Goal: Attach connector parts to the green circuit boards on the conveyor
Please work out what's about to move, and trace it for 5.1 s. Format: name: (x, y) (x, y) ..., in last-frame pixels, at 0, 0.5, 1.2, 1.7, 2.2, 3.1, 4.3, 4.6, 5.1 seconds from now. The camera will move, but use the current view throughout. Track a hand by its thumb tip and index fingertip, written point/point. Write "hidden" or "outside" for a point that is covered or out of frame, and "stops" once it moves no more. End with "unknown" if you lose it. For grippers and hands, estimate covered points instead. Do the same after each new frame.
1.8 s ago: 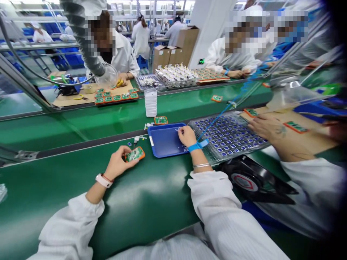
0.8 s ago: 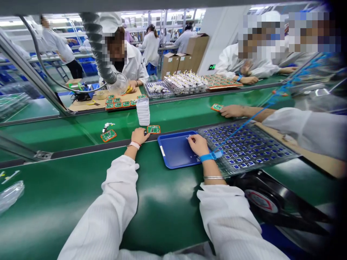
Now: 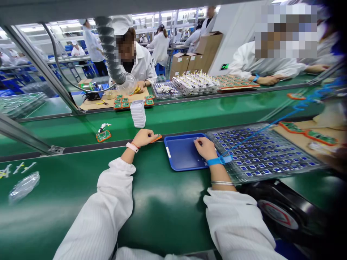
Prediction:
green circuit board with orange rim: (156, 138) (154, 145) hidden hidden hidden (152, 157) (147, 151) (146, 166) (148, 171)
left hand: (158, 135)/(152, 141) (149, 152)/(144, 147) (149, 155)/(147, 151) (148, 154)/(146, 152) (151, 157)/(148, 155) (146, 157)/(140, 157) (150, 159)/(143, 147) (144, 177)/(144, 162) (146, 165)/(147, 166)
right hand: (196, 141)/(196, 144) (206, 87)/(205, 107) (135, 114)/(140, 118) (130, 117)/(134, 120) (130, 131)/(139, 139) (200, 145)/(198, 147) (200, 160)/(199, 164) (199, 159)/(198, 164) (148, 164)/(149, 166)

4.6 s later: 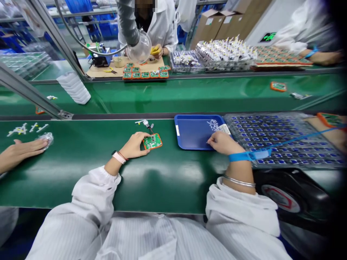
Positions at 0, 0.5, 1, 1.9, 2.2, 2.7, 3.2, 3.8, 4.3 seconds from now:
left hand: (150, 151)/(152, 137) (153, 140)/(154, 141) (152, 139)/(152, 141) (158, 154)/(157, 141) (158, 154)/(157, 141) (158, 155)/(157, 142) (159, 153)/(157, 140) (156, 142)/(156, 143) (156, 141)/(156, 142)
right hand: (209, 141)/(207, 145) (155, 139)/(156, 141) (155, 139)/(155, 143) (219, 137)/(218, 139) (216, 137)/(215, 139) (217, 137)/(216, 140) (206, 134)/(205, 138) (159, 141)/(159, 144) (158, 141)/(158, 144)

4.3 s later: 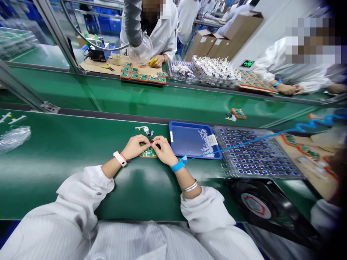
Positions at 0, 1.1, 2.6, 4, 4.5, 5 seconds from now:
green circuit board with orange rim: (148, 152) (164, 144) (118, 83) stops
green circuit board with orange rim: (239, 113) (239, 113) (239, 113) (239, 113) (239, 113) (197, 99)
left hand: (150, 145)/(151, 146) (153, 150)/(152, 133) (145, 127)/(145, 121) (146, 129)/(146, 126) (167, 118)/(166, 113) (170, 108)/(171, 106)
right hand: (152, 145)/(152, 148) (198, 151)/(194, 154) (188, 135)/(185, 138) (190, 136)/(186, 139) stops

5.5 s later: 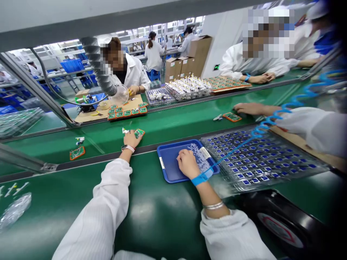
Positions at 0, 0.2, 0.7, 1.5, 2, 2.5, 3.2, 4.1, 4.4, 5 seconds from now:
green circuit board with orange rim: (138, 134) (135, 135) (125, 185) (127, 189) (129, 184) (128, 185) (123, 188) (126, 187) (131, 183) (118, 142)
left hand: (139, 135)/(133, 132) (139, 138)/(133, 133) (140, 189)/(137, 173) (140, 177)/(142, 179) (140, 177)/(141, 174) (140, 177)/(142, 175) (141, 176)/(143, 177) (141, 175)/(140, 176) (144, 194)/(144, 174) (123, 143)/(117, 137)
right hand: (179, 157)/(177, 161) (178, 158)/(177, 161) (145, 177)/(145, 180) (145, 176)/(145, 180) (187, 155)/(186, 158) (197, 155)/(196, 158) (144, 175)/(142, 179) (144, 177)/(144, 180) (184, 152)/(183, 155) (195, 151)/(194, 154)

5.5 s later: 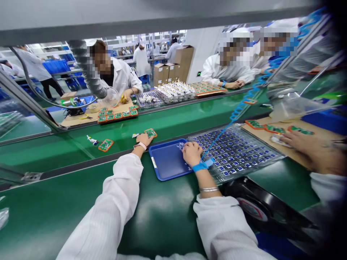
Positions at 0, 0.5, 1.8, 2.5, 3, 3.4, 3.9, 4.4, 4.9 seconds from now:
green circuit board with orange rim: (150, 134) (135, 149) (145, 158) stops
left hand: (154, 137)/(149, 140) (131, 145)/(130, 143) (137, 183)/(138, 184) (137, 182)/(139, 179) (137, 182)/(136, 178) (138, 182)/(137, 181) stops
right hand: (185, 149)/(184, 150) (183, 149)/(182, 150) (139, 182)/(140, 186) (184, 149)/(184, 152) (169, 154)/(168, 157) (138, 182)/(140, 184) (139, 180)/(140, 182) stops

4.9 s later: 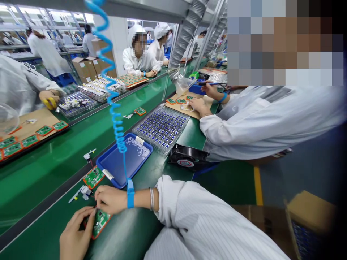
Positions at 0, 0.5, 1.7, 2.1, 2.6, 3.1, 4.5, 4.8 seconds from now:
green circuit board with orange rim: (93, 178) (93, 178) (93, 178) (93, 178) (93, 178) (93, 178) (67, 217) (42, 234)
green circuit board with orange rim: (100, 222) (100, 222) (99, 224) (99, 223) (96, 223) (80, 231) outside outside
left hand: (94, 215)/(93, 213) (96, 215)/(94, 214) (95, 213)/(99, 215) (94, 214)/(98, 215) (94, 215)/(93, 213) (75, 244)/(76, 216) (75, 223)/(65, 206) (51, 238)/(39, 222)
right hand: (98, 207)/(100, 210) (98, 210)/(101, 212) (100, 207)/(101, 212) (99, 207)/(100, 212) (99, 207)/(99, 213) (133, 141)/(133, 144) (131, 144)/(132, 146) (131, 144)/(132, 147)

